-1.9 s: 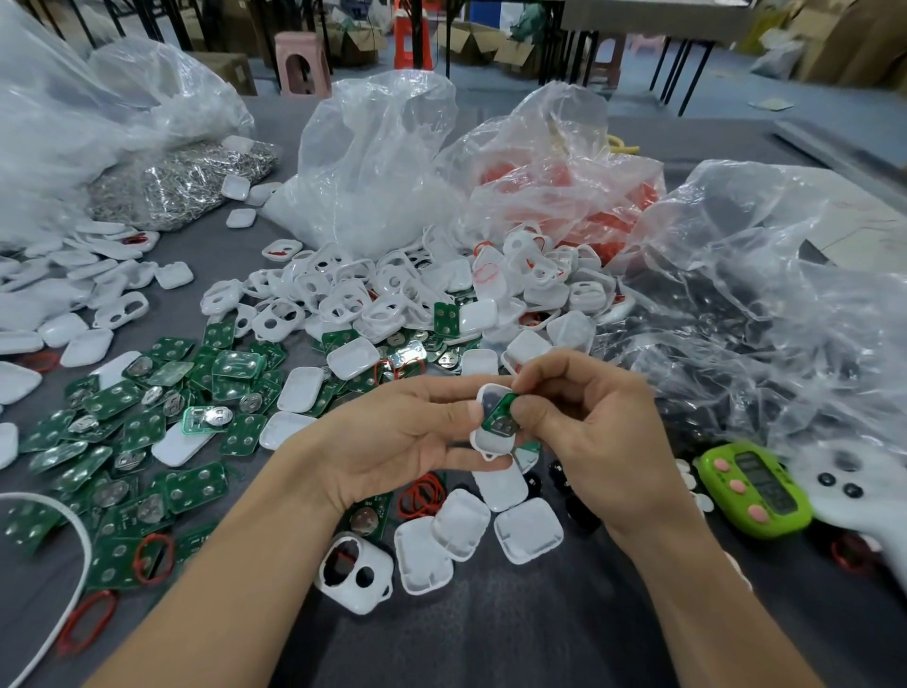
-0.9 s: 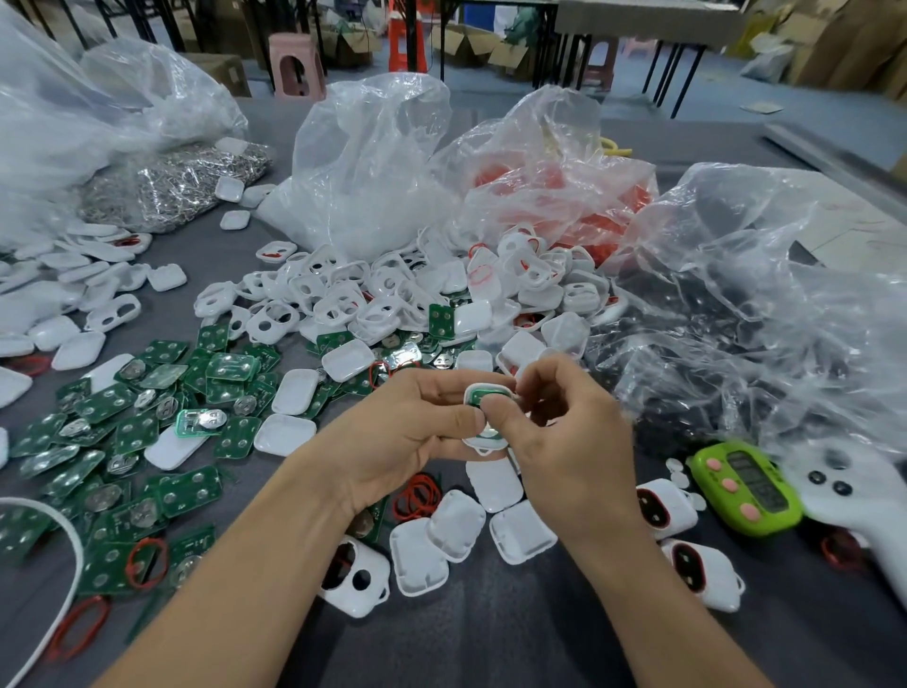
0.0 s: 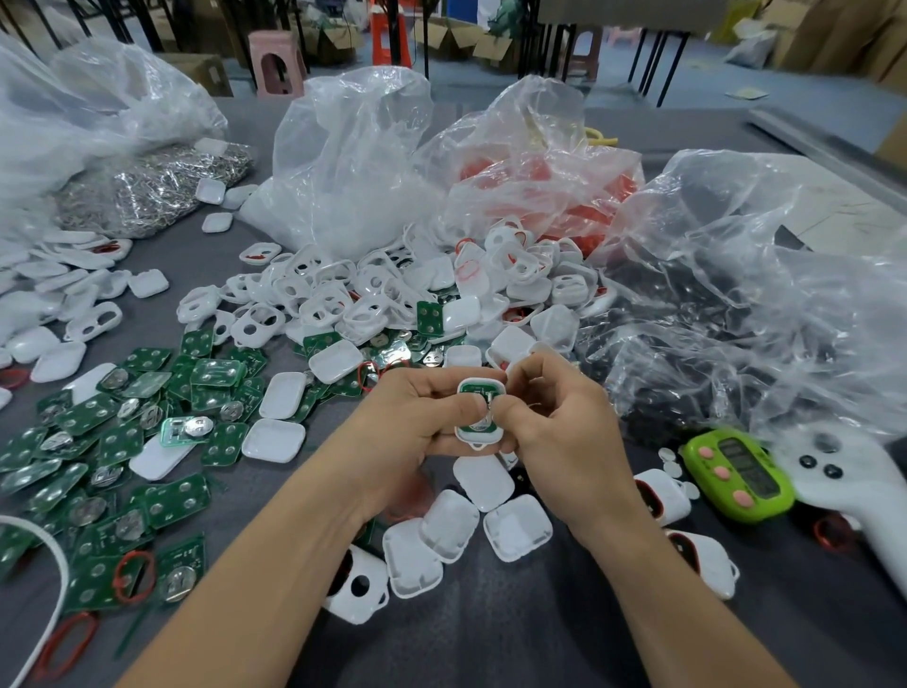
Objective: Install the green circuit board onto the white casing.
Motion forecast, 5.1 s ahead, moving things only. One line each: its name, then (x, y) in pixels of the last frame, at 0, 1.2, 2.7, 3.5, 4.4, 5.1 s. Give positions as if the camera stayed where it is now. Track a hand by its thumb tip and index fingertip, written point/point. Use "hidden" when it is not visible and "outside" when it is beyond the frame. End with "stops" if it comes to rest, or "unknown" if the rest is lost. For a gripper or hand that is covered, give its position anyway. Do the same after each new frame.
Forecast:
green circuit board: (480, 407) (479, 420) (515, 363) (488, 400) (492, 409) (473, 420)
left hand: (482, 406)/(507, 385) (483, 407)/(508, 392) (477, 412)/(512, 371) (479, 414)/(512, 371) (484, 424)/(516, 382) (463, 417)/(494, 402)
right hand: (496, 400)/(506, 400) (491, 396)/(502, 406) (516, 388)/(528, 362) (489, 422)/(493, 396) (501, 392)/(494, 372) (477, 417)/(473, 389)

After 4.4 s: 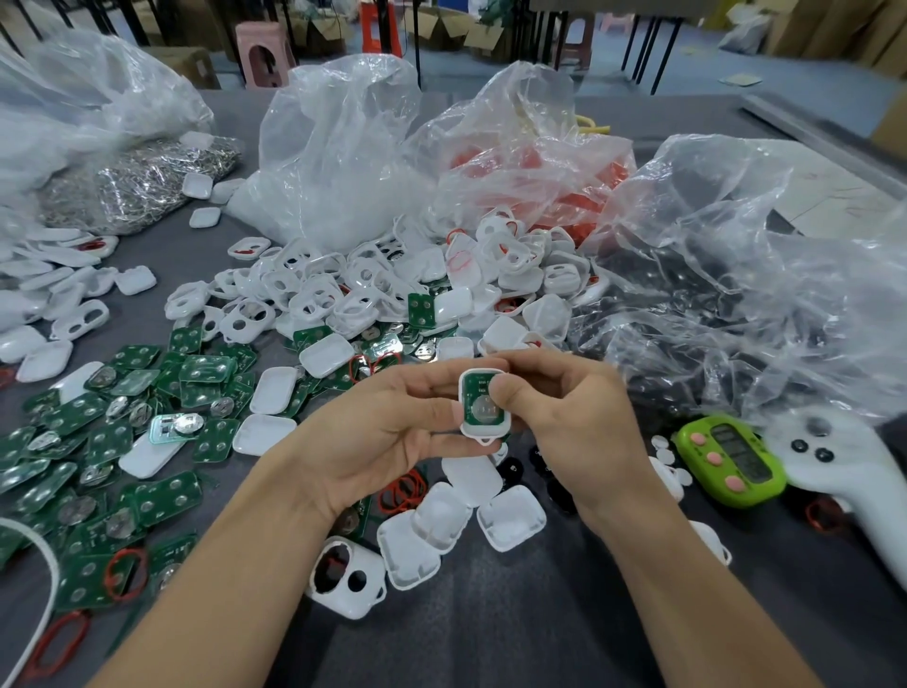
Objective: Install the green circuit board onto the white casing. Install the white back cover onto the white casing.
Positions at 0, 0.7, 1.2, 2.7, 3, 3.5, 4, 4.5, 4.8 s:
white casing with keyring loop and red-rimmed black button: (485, 404) (466, 414) (472, 408) (434, 382) (443, 387) (445, 385) (452, 390) (467, 411) (466, 406)
green circuit board: (483, 400) (465, 411) (470, 403) (436, 377) (444, 383) (446, 380) (453, 387) hidden hidden
white back cover: hidden hidden hidden (500, 327) (486, 351) (498, 346) (486, 375) (472, 403) (467, 401)
left hand: (475, 415)/(507, 373) (455, 409)/(486, 393) (465, 400)/(494, 381) (434, 381)/(455, 359) (445, 385)/(465, 361) (445, 382)/(464, 361) (445, 376)/(469, 363) (449, 402)/(485, 386) (457, 403)/(491, 370)
right hand: (493, 383)/(485, 363) (468, 408)/(464, 380) (471, 405)/(470, 367) (514, 334)/(508, 326) (505, 343)/(500, 331) (506, 357)/(489, 335) (496, 355)/(493, 340) (471, 382)/(457, 367) (458, 371)/(475, 359)

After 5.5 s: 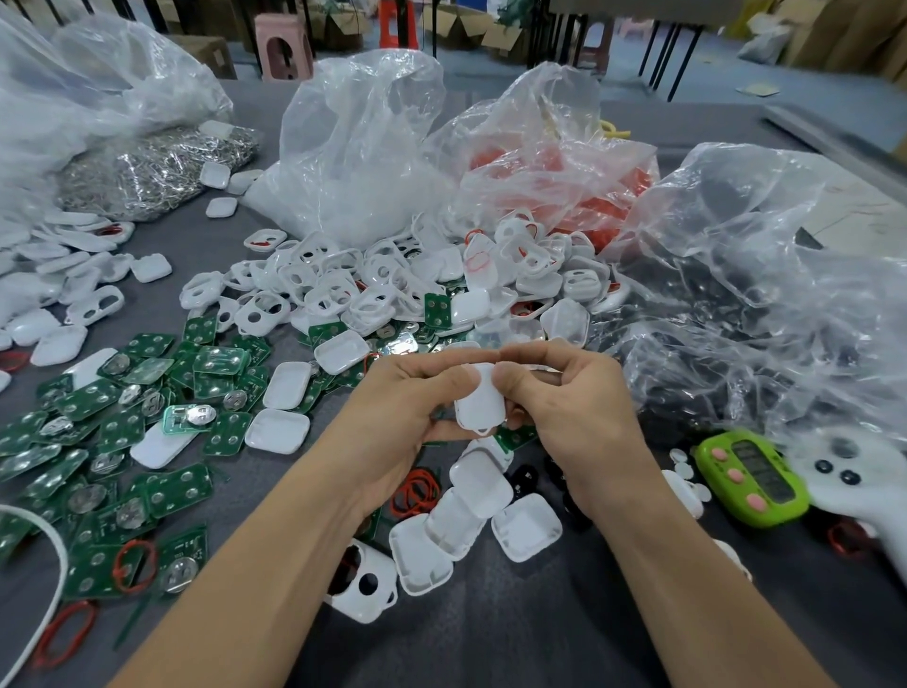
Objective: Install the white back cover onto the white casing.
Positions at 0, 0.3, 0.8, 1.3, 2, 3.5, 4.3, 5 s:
white casing with keyring loop and red-rimmed black button: (480, 403) (483, 408) (481, 395) (480, 397) (478, 372) (479, 371) (490, 374) (493, 375)
white back cover: (480, 397) (483, 403) (481, 391) (481, 395) (478, 368) (479, 368) (484, 385) hidden
left hand: (473, 376)/(499, 364) (475, 383)/(504, 369) (471, 369)/(497, 354) (484, 369)/(496, 355) (479, 378)/(482, 349) (480, 373)/(472, 323) (499, 390)/(501, 340) (482, 380)/(494, 346)
right hand: (490, 369)/(491, 360) (489, 372)/(495, 364) (486, 370)/(481, 366) (484, 370)/(478, 355) (487, 373)/(473, 361) (492, 370)/(486, 352) (494, 363)/(486, 341) (499, 385)/(490, 329)

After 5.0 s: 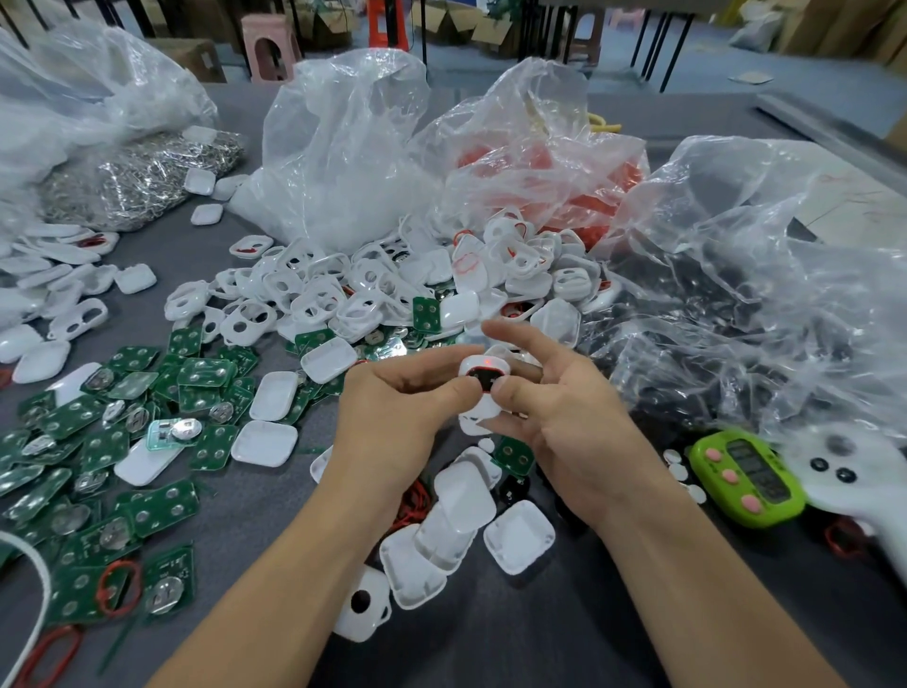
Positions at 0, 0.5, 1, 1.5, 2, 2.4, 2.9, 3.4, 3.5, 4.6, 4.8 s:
left hand: (472, 386)/(483, 351) (471, 384)/(467, 360) (477, 391)/(485, 365) (471, 381)/(480, 357) (485, 412)/(480, 395) (481, 386)/(482, 384) (461, 367)/(472, 370) (476, 372)/(470, 350) (474, 371)/(463, 352) (464, 394)/(445, 389) (463, 388)/(449, 374)
right hand: (490, 390)/(479, 334) (477, 389)/(470, 377) (486, 392)/(484, 378) (489, 398)/(478, 372) (489, 414)/(484, 385) (483, 404)/(485, 372) (483, 420)/(472, 389) (486, 396)/(474, 381) (485, 388)/(470, 375) (482, 389)/(470, 386) (487, 390)/(477, 371)

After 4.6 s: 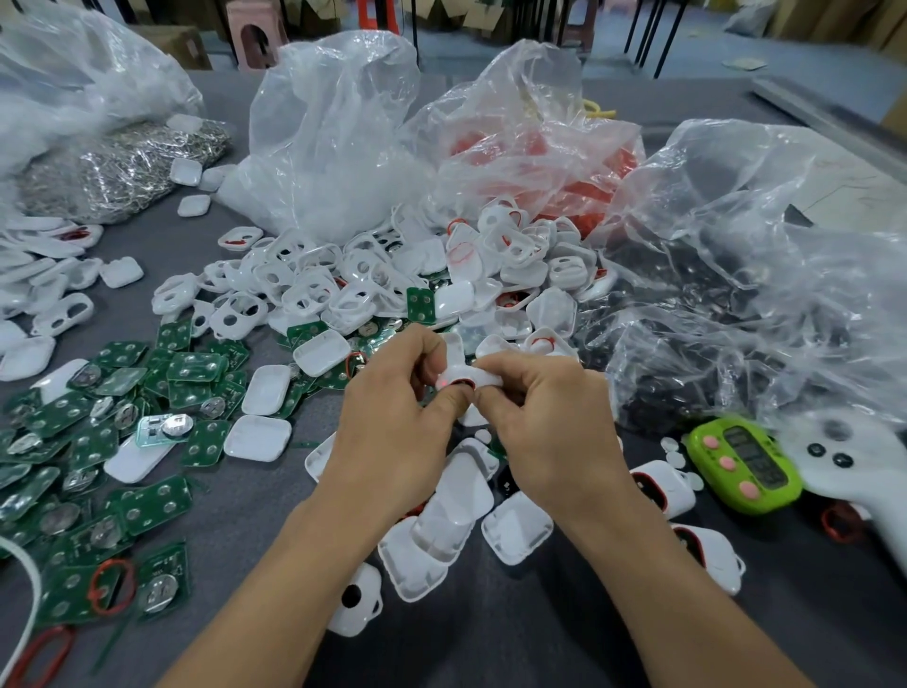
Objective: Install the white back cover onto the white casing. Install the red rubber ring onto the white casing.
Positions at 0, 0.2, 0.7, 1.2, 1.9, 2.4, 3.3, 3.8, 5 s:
white casing with keyring loop and red-rimmed black button: (468, 380) (467, 377) (481, 375) (480, 385) (543, 556) (569, 630) stops
assembled white key fob: (662, 488) (662, 488) (662, 488) (662, 488) (662, 488) (662, 488) (618, 442) (631, 433) (667, 454)
assembled white key fob: (709, 556) (709, 556) (709, 556) (709, 556) (709, 556) (709, 556) (653, 515) hidden hidden
left hand: (460, 386)/(441, 381) (459, 379)/(445, 365) (467, 396)/(476, 352) (477, 370)/(477, 360) (536, 540)/(556, 523) (483, 580)/(514, 501) (440, 474)/(459, 437) (468, 478)/(456, 403) (275, 369)/(283, 331)
right hand: (479, 380)/(466, 377) (484, 381)/(473, 362) (490, 400)/(479, 365) (484, 411)/(479, 386) (530, 557)/(520, 551) (559, 641)/(575, 629) (627, 452)/(628, 430) (592, 501)/(599, 416) (409, 315)/(383, 307)

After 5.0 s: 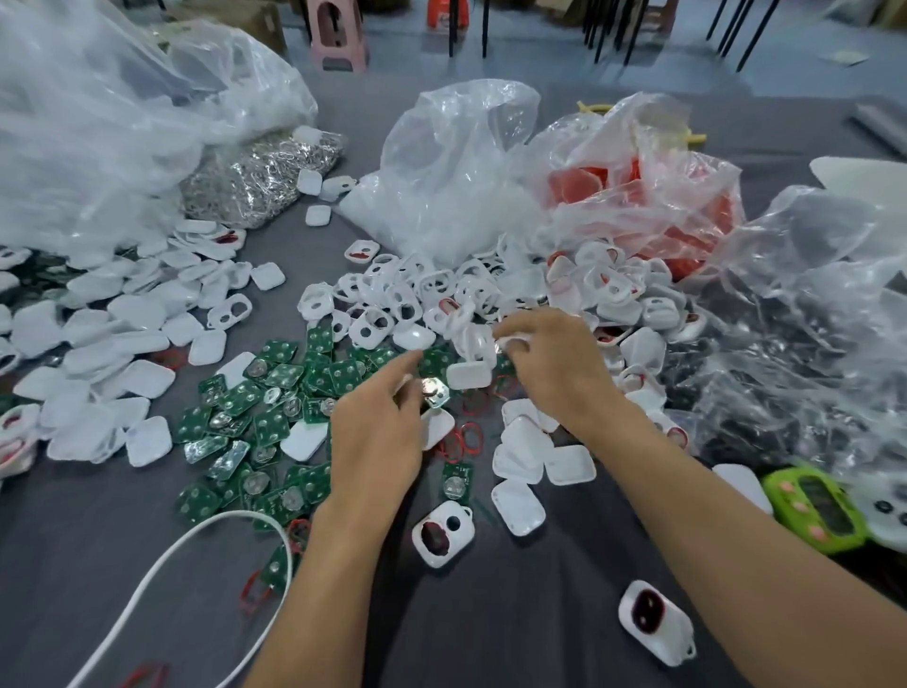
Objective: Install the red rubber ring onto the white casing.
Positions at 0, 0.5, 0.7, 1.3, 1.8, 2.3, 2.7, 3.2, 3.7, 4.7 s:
white back cover: hidden (598, 398) (646, 463) (613, 444) (647, 412) hidden hidden hidden hidden hidden
red rubber ring: hidden (494, 397) (492, 397) (499, 414) (527, 426) (478, 358) (491, 371) (533, 381) (602, 404) (621, 384)
white casing with button holes: hidden hidden hidden hidden hidden hidden (590, 360) (637, 414) (632, 413) (599, 407)
left hand: (411, 380)/(416, 348) (474, 401)/(478, 356) (463, 396)/(478, 363) (501, 415)/(507, 406) (522, 436)/(531, 422) (496, 368)/(464, 333) (523, 374)/(518, 344) (550, 380)/(554, 373) (594, 398)/(601, 388) (599, 393)/(588, 388)
right hand: (519, 342)/(496, 332) (601, 406)/(614, 403) (642, 477)/(662, 474) (625, 468)/(614, 442) (668, 406)/(658, 374) (522, 332)/(502, 322) (543, 377)/(564, 371) (582, 420)/(612, 421) (573, 417)/(617, 394) (610, 387)/(624, 397)

